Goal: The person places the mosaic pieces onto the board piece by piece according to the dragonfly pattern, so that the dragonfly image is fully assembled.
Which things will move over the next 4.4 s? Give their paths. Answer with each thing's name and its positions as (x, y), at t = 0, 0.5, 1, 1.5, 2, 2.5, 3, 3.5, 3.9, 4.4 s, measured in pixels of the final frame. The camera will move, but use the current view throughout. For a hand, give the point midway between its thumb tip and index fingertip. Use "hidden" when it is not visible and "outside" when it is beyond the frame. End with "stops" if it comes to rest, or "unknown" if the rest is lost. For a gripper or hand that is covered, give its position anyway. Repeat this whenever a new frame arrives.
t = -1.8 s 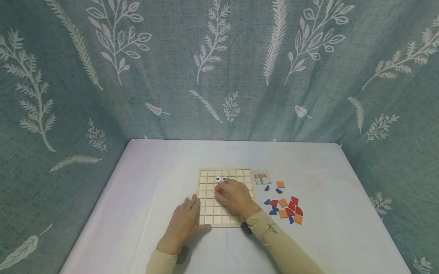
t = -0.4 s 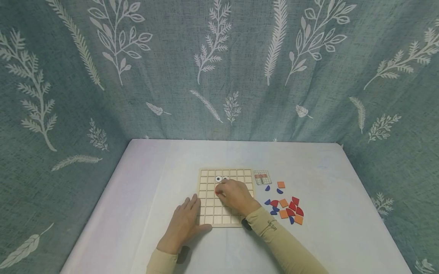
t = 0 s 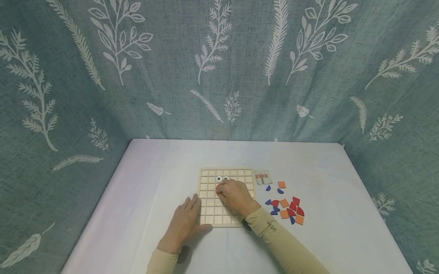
right hand: (211, 192) (212, 193) (221, 190) (243, 189) (266, 196) (267, 202) (269, 202) stops

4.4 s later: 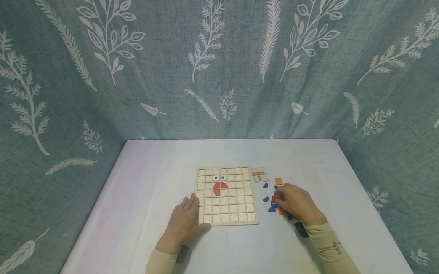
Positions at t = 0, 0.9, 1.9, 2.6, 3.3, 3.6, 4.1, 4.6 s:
red quarter-circle tile: (274, 199) (272, 196) (265, 192) (233, 187) (225, 191) stops
right hand: (268, 200) (266, 197) (257, 193) (226, 188) (217, 191) stops

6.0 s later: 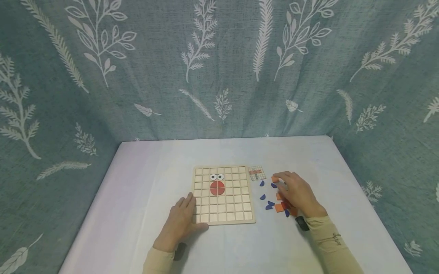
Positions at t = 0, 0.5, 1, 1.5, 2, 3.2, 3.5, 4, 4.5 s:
orange square tile: (275, 179) (275, 180) (275, 181) (266, 180) (247, 183) (228, 183) stops
right hand: (269, 181) (268, 180) (268, 183) (261, 180) (241, 182) (221, 182) (222, 183) (221, 183) (228, 180)

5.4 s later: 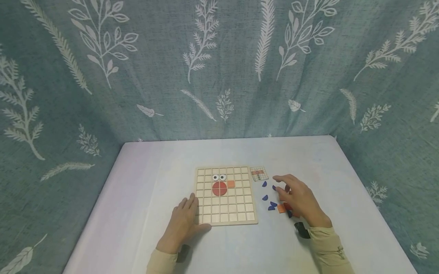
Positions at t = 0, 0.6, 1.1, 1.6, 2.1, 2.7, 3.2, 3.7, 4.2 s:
orange square tile: (282, 197) (282, 197) (282, 197) (282, 197) (282, 197) (278, 196) (267, 196) (252, 201) (241, 200)
right hand: (269, 183) (278, 193) (277, 197) (275, 198) (275, 198) (270, 195) (261, 196) (245, 201) (235, 200)

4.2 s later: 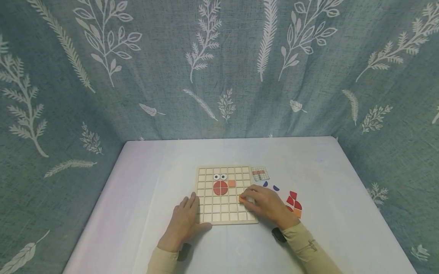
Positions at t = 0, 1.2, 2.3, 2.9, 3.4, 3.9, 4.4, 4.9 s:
orange square tile: (242, 199) (232, 191) stops
right hand: (236, 199) (227, 195) (227, 194) (237, 191) (260, 186) (274, 194) (276, 206) (274, 208)

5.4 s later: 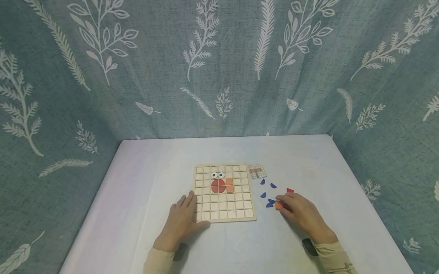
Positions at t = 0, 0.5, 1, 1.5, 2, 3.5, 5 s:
orange square tile: (279, 205) (274, 199) (263, 191) (240, 186) (220, 178) (206, 184) (208, 183)
right hand: (272, 203) (268, 198) (257, 191) (234, 187) (214, 176) (199, 182) (286, 206)

